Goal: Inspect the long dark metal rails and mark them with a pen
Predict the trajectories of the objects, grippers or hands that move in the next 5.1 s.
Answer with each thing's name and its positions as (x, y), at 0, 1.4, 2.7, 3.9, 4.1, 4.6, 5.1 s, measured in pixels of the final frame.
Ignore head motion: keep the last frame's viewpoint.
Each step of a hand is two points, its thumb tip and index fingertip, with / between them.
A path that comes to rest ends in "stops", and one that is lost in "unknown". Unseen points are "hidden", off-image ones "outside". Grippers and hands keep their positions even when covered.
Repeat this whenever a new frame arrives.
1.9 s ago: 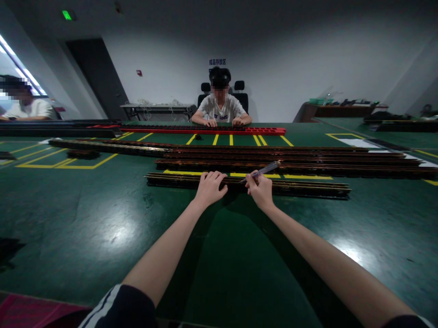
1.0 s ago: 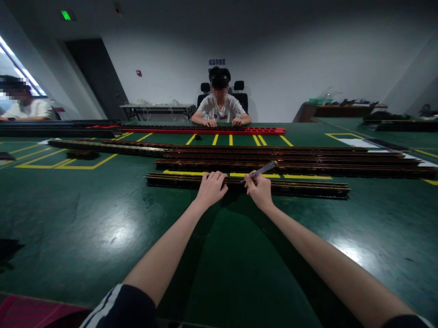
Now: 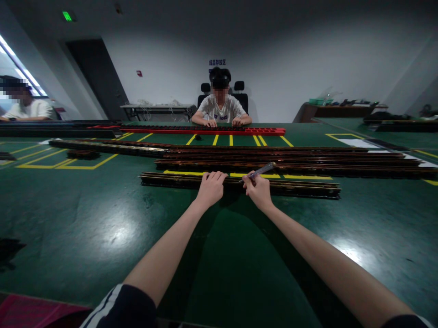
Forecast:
long dark metal rail bundle: (238, 184) (236, 184) (235, 184) (234, 184) (234, 184) (231, 184) (227, 184)

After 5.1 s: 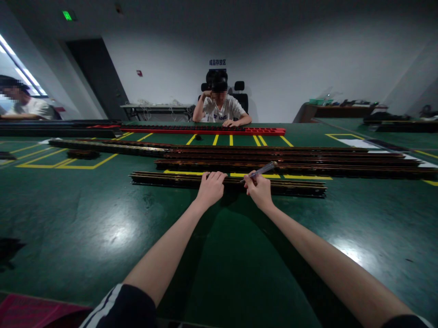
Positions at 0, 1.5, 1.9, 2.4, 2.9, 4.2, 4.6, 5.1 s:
long dark metal rail bundle: (227, 184) (223, 184) (224, 184) (223, 184) (223, 184) (218, 184) stops

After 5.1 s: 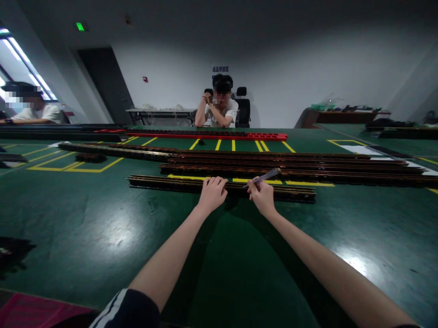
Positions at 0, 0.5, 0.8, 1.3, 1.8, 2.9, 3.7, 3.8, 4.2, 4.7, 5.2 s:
gray marker pen: (264, 178) (264, 177) (264, 178) (264, 178) (268, 180) (271, 180) (275, 181) stops
left hand: (224, 188)/(227, 182) (224, 188)/(227, 182) (224, 188)/(228, 182) (224, 188)/(228, 182) (224, 189)/(231, 181) (236, 189)/(232, 183) stops
right hand: (247, 179)/(249, 188) (247, 179)/(248, 188) (247, 179)/(249, 188) (247, 179)/(249, 188) (252, 182)/(252, 189) stops

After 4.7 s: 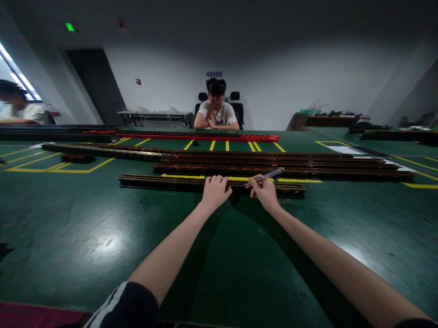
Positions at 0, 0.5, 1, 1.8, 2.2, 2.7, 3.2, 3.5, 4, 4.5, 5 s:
left hand: (230, 186)/(228, 180) (230, 186)/(227, 181) (230, 186)/(229, 182) (229, 186)/(229, 181) (229, 186)/(232, 181) (224, 186)/(231, 180) (222, 186)/(229, 179) (221, 186)/(230, 179) (221, 186)/(230, 180) (228, 186)/(230, 180) (233, 187)/(231, 181)

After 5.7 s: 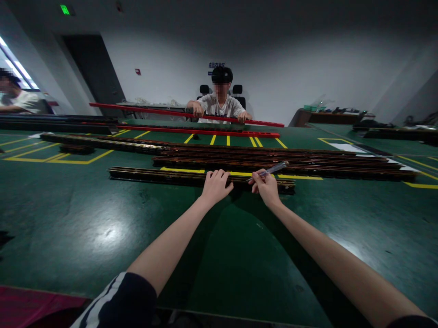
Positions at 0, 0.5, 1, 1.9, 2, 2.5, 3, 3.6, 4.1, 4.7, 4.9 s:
long dark metal rail bundle: (202, 179) (202, 179) (202, 179) (201, 179) (201, 179) (198, 179) (194, 178) stops
left hand: (232, 182)/(230, 176) (232, 182)/(230, 176) (232, 182)/(230, 176) (232, 182)/(230, 176) (231, 181)/(229, 176) (229, 181)/(230, 176) (225, 181)/(230, 174) (223, 181)/(230, 175) (222, 180)/(231, 175) (233, 184)/(232, 176) (233, 183)/(231, 176)

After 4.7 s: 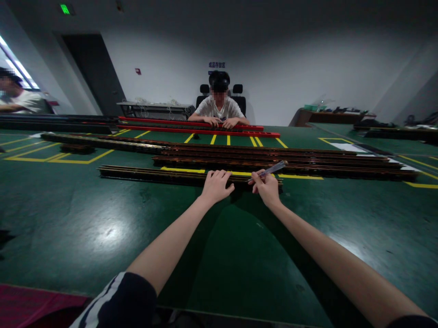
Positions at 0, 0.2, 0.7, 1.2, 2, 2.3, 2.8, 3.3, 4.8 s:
left hand: (233, 183)/(232, 175) (234, 183)/(232, 176) (233, 181)/(232, 176) (230, 181)/(232, 175) (226, 179)/(229, 175) stops

